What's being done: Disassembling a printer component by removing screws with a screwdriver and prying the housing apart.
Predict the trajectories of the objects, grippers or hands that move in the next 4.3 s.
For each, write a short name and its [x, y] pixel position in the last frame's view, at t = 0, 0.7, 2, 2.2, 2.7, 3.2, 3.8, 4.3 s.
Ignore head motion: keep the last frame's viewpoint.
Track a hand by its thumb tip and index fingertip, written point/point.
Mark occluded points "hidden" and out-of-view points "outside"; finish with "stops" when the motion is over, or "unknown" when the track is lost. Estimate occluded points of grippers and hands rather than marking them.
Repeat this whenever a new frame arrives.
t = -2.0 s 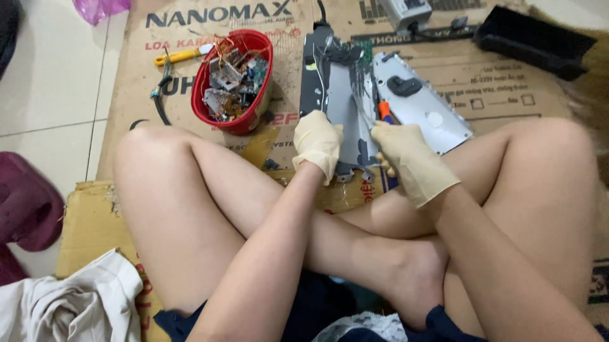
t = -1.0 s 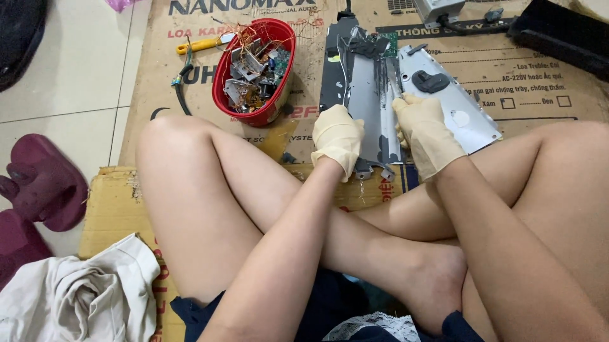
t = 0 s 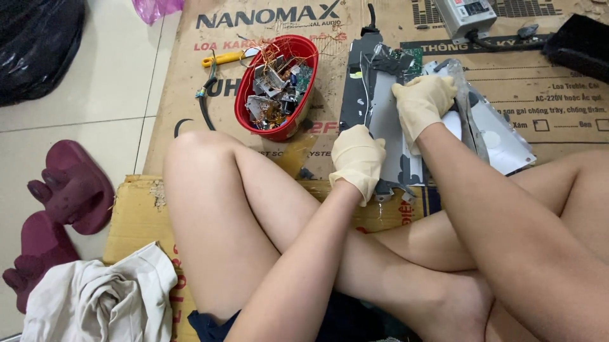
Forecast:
gray metal housing channel: [388, 118] [388, 118] [392, 123] [385, 119] [364, 99] [369, 103] [372, 99] [371, 98]
metal knife with gray handle: [465, 109] [462, 108] [466, 107] [434, 119] [438, 169] [426, 186] [422, 187] [416, 188]
left hand: [383, 142]/[368, 144] [383, 142]/[368, 145] [381, 143]/[365, 145] [378, 142]/[363, 144] [357, 117]/[345, 123] [361, 122]/[351, 125] stops
right hand: [394, 89]/[407, 89] [389, 87]/[432, 78] [472, 130]/[483, 118] [429, 128]/[433, 115] [439, 162]/[437, 154] [406, 173]/[425, 201] [415, 182]/[416, 186] [409, 192]/[411, 180]

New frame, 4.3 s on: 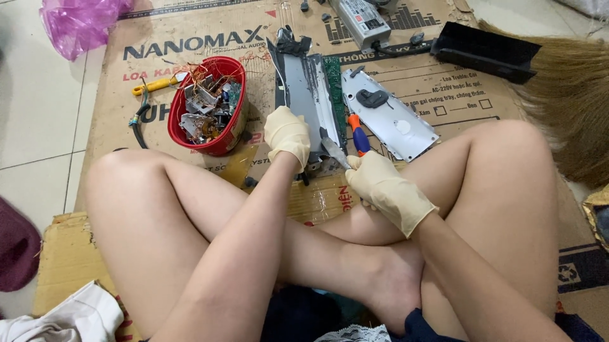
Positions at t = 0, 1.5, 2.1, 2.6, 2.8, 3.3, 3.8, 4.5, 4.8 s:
gray metal housing channel: [305, 98] [309, 97] [308, 97] [309, 100] [308, 98] [309, 99] [313, 106] [319, 119] [321, 117]
metal knife with gray handle: [353, 171] [367, 161] [359, 172] [352, 163] [350, 163] [344, 146] [374, 146] [370, 163] [379, 162]
left hand: [301, 119]/[292, 125] [303, 123]/[295, 128] [304, 121]/[296, 126] [307, 119]/[298, 125] [306, 118]/[298, 123] [307, 119]/[299, 124] [301, 119]/[297, 123] [302, 137]/[296, 140] [304, 137]/[298, 140]
right hand: [346, 175]/[349, 166] [357, 169]/[363, 171] [349, 175]/[355, 182] [348, 170]/[352, 169] [345, 173]/[348, 167] [338, 148]/[341, 139] [369, 125]/[365, 131] [354, 146]/[356, 162] [371, 150]/[375, 170]

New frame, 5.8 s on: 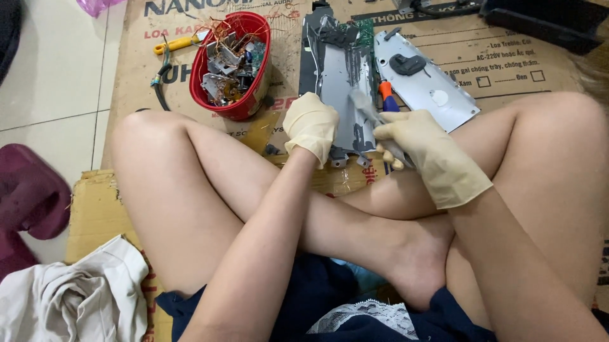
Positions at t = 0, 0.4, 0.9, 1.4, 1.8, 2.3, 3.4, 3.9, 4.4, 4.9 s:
metal knife with gray handle: [381, 128] [384, 99] [379, 82] [369, 104] [385, 113] [385, 107] [377, 88] [380, 93] [380, 98] [374, 93]
right hand: [374, 129]/[376, 126] [403, 89]/[405, 97] [392, 70]/[390, 81] [362, 108]/[367, 100] [387, 112]/[382, 116] [389, 110]/[382, 117] [383, 87]/[379, 93] [379, 94]/[379, 102] [377, 97]/[376, 104] [372, 89]/[373, 95]

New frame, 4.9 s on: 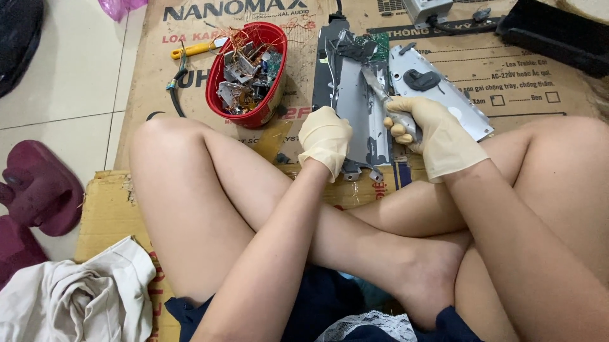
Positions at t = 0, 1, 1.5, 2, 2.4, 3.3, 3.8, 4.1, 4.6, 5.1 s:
metal knife with gray handle: [389, 105] [392, 122] [386, 109] [388, 103] [391, 122] [390, 108] [403, 104] [396, 117] [392, 115] [390, 113]
right hand: [387, 101]/[388, 107] [393, 119]/[394, 130] [391, 105]/[390, 116] [390, 100]/[387, 109] [394, 118]/[388, 121] [390, 106]/[389, 116] [403, 108]/[401, 119] [393, 135]/[397, 101] [392, 127]/[390, 101] [392, 125]/[388, 98]

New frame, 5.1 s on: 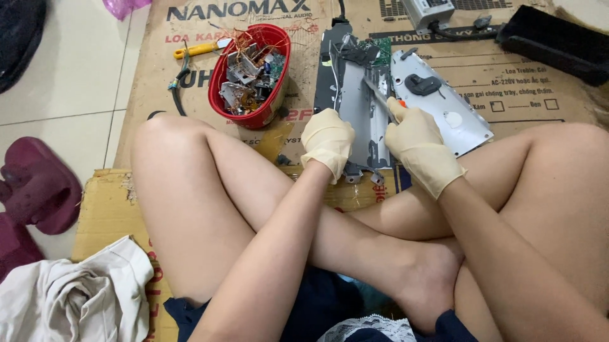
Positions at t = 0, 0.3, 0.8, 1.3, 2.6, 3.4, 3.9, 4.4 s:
metal knife with gray handle: [392, 116] [393, 109] [393, 111] [391, 105] [397, 105] [395, 104] [396, 97] [394, 101]
right hand: [394, 127]/[390, 101] [393, 119]/[389, 95] [394, 121]/[389, 98] [393, 115]/[387, 100] [396, 117]/[391, 100] [395, 116]/[388, 101] [394, 109]/[389, 93] [400, 112]/[396, 98]

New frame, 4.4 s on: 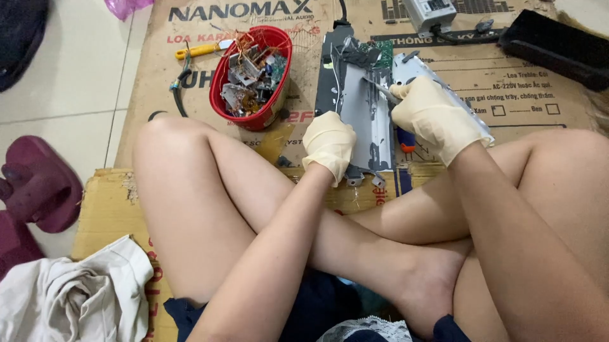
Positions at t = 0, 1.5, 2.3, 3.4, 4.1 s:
metal knife with gray handle: [398, 102] [400, 98] [405, 116] [402, 101] [400, 103]
right hand: [404, 112]/[399, 98] [400, 107]/[399, 98] [402, 124]/[405, 118] [402, 115]/[395, 105] [401, 112]/[396, 108]

